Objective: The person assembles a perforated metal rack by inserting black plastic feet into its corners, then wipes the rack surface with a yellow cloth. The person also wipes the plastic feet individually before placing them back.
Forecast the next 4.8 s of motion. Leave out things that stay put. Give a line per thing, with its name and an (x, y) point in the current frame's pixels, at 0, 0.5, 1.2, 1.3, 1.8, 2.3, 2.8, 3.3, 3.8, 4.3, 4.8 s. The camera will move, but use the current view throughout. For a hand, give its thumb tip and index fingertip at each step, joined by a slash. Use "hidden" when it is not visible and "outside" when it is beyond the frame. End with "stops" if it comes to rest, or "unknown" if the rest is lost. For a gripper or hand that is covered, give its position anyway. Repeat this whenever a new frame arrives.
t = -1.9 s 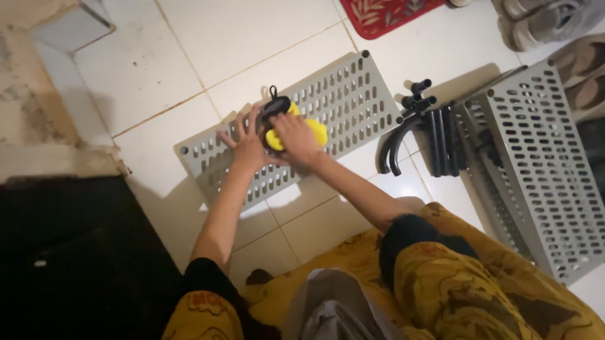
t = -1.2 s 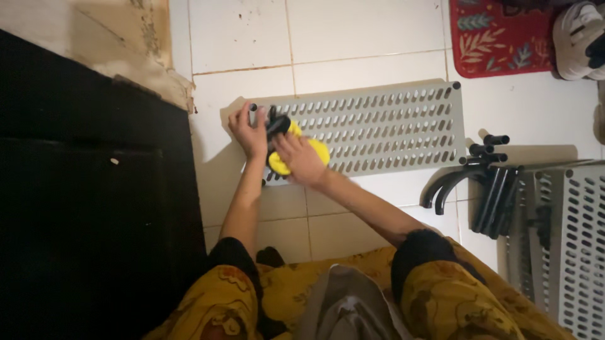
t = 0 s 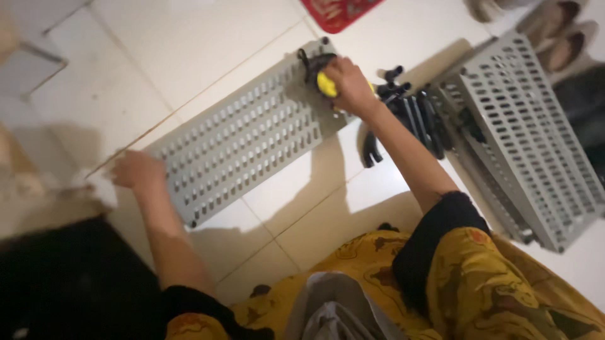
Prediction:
yellow and black cleaning cloth: (331, 77) (391, 89) (478, 44) (471, 51) (422, 62) (374, 79) (372, 76) (380, 86) (369, 77) (393, 61) (401, 66)
short black plastic rack foot: hidden hidden hidden hidden (379, 69) (367, 67) (353, 65) (333, 63) (338, 55) (354, 41) (366, 35)
left hand: (152, 159)/(128, 155) (392, 75)/(383, 66) (396, 91)/(405, 76) (392, 96)/(398, 82) (390, 70)/(388, 54) (348, 67)/(356, 61) (326, 50)/(348, 54) (362, 63)/(355, 38) (326, 49)/(346, 22) (348, 47)/(355, 22) (361, 50)/(366, 17)
right hand: (330, 93)/(320, 69) (399, 58)/(374, 71) (482, 57)/(477, 47) (477, 61)/(470, 52) (408, 68)/(426, 50) (383, 99)/(381, 75) (375, 97)/(371, 93) (413, 121)/(383, 65) (370, 77)/(370, 45) (388, 77)/(389, 48) (392, 74)/(400, 51)

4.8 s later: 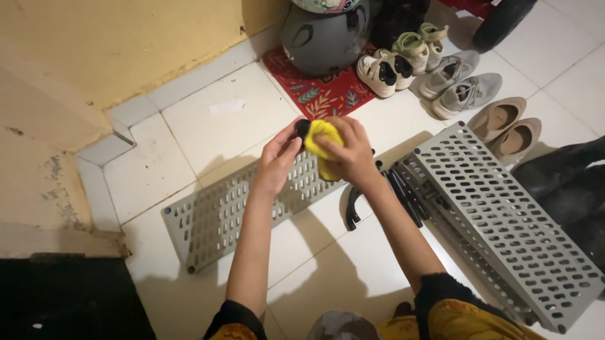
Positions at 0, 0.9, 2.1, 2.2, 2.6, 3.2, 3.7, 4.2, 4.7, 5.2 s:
yellow and black cleaning cloth: (325, 146) (330, 137) (311, 139) (324, 138) (323, 139) (339, 136) (325, 143) (317, 153) (312, 169) (324, 145)
short black plastic rack foot: (302, 130) (302, 138) (304, 130) (304, 130) (299, 135) (310, 133) (304, 137) (293, 137) (294, 134) (286, 134)
left hand: (299, 140)/(302, 120) (294, 134)/(306, 119) (298, 142)/(303, 128) (296, 140)/(305, 129) (309, 147)/(299, 123) (310, 146)/(300, 123) (289, 139)/(297, 139) (285, 138)/(288, 142) (294, 149)/(288, 127) (289, 138)/(282, 129)
right hand: (324, 153)/(318, 136) (324, 150)/(322, 131) (313, 154)/(307, 140) (319, 145)/(313, 131) (325, 149)/(312, 130) (332, 138)/(337, 111) (324, 148)/(321, 121) (312, 155)/(312, 129) (307, 170)/(299, 144) (317, 150)/(316, 129)

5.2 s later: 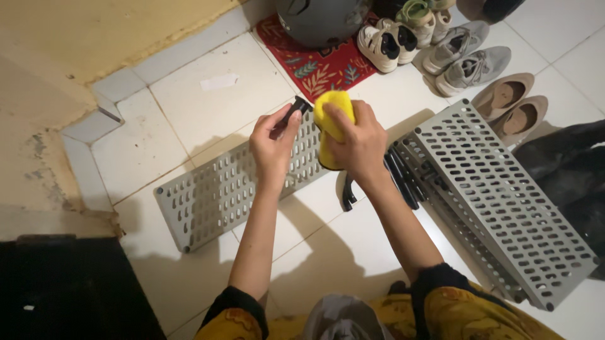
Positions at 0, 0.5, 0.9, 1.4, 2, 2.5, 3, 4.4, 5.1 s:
yellow and black cleaning cloth: (334, 126) (323, 127) (334, 128) (331, 128) (320, 129) (328, 136) (326, 132) (334, 117) (308, 132)
short black plastic rack foot: (294, 112) (295, 115) (298, 117) (301, 115) (297, 124) (302, 121) (316, 148) (290, 133) (292, 127)
left hand: (296, 117)/(289, 106) (281, 115)/(287, 113) (281, 117)/(294, 114) (285, 116)/(304, 124) (286, 120)/(298, 129) (303, 125)/(300, 115) (313, 146)/(309, 128) (280, 126)/(290, 110) (281, 126)/(297, 120)
right hand: (326, 131)/(326, 109) (320, 137)/(315, 114) (329, 135)/(327, 109) (325, 136)/(323, 115) (320, 140)/(311, 119) (325, 143)/(318, 122) (326, 139)/(313, 130) (327, 132)/(317, 126) (310, 151)/(297, 143)

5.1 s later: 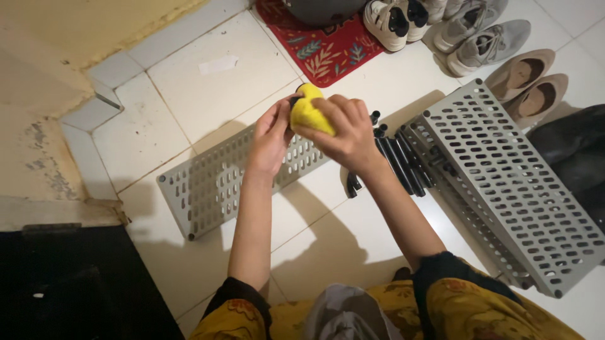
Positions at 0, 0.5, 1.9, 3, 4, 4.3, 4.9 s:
yellow and black cleaning cloth: (311, 111) (327, 111) (332, 107) (330, 140) (341, 119) (330, 142) (352, 112)
short black plastic rack foot: (293, 105) (303, 121) (299, 124) (308, 107) (313, 120) (305, 112) (325, 127)
left hand: (282, 104)/(299, 98) (297, 111)/(305, 103) (288, 110)/(305, 105) (303, 112)/(308, 96) (303, 115)/(316, 110) (290, 113)/(300, 104) (318, 122)/(328, 117)
right hand: (313, 131)/(299, 123) (323, 121)/(311, 111) (326, 116)/(318, 97) (316, 136)/(321, 116) (334, 115)/(339, 94) (325, 139)/(317, 117) (343, 114)/(341, 93)

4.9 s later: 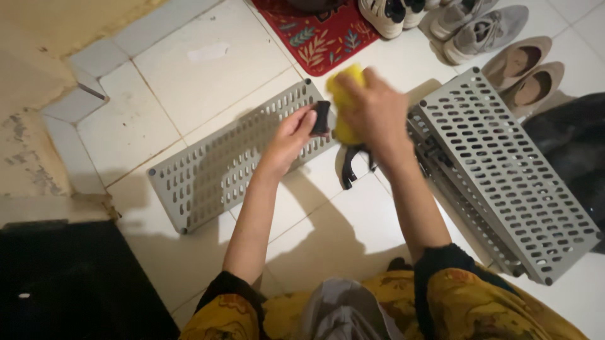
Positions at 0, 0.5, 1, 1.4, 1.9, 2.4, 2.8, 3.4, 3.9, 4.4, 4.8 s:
yellow and black cleaning cloth: (348, 102) (383, 100) (367, 133) (365, 140) (354, 144) (316, 140) (314, 138) (335, 115) (327, 122) (323, 126) (335, 116)
short black plastic rack foot: (320, 117) (296, 126) (294, 130) stops
short black plastic rack foot: hidden hidden hidden hidden (319, 126) (297, 117) (298, 115) (301, 110) (306, 108) stops
left hand: (313, 112)/(323, 106) (298, 131)/(290, 121) (298, 128)/(284, 114) (276, 117)/(270, 105) (325, 140)/(322, 107) (298, 135)/(292, 100) (301, 131)/(293, 98) (310, 121)/(304, 100) (304, 119)/(306, 102) (304, 116)/(305, 97) (296, 112)/(307, 100)
right hand: (339, 104)/(336, 83) (380, 84)/(389, 69) (365, 118)/(370, 104) (369, 124)/(377, 122) (329, 123)/(330, 115) (310, 127)/(307, 111) (310, 122)/(304, 108) (331, 96)/(332, 80) (321, 112)/(322, 94) (321, 117)/(318, 99) (337, 99)/(341, 81)

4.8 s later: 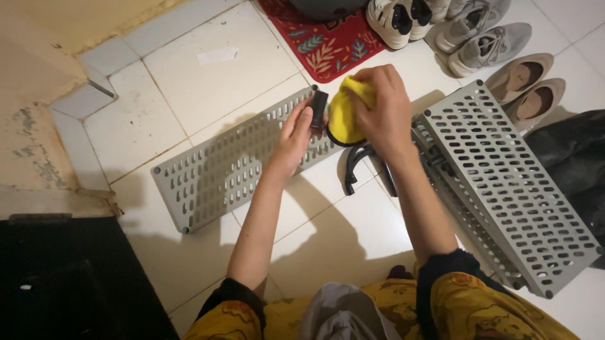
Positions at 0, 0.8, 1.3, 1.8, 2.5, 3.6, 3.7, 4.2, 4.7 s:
yellow and black cleaning cloth: (349, 111) (329, 136) (329, 132) (316, 112) (322, 100) (318, 100) (303, 108) (304, 106) (307, 103)
short black plastic rack foot: (318, 109) (311, 103) (313, 101) (301, 93) (294, 103) (298, 97) (294, 91) (292, 91) hidden
left hand: (309, 108)/(319, 97) (302, 104)/(313, 89) (305, 108)/(312, 95) (299, 106)/(300, 79) (278, 96)/(297, 93) (289, 99)/(299, 90) (283, 97)/(295, 90) (284, 98)/(291, 87) (281, 99)/(295, 91)
right hand: (351, 95)/(356, 78) (331, 129)/(322, 117) (329, 123)/(322, 110) (323, 131)/(314, 105) (326, 111)/(316, 93) (327, 120)/(323, 103) (311, 131)/(304, 119) stops

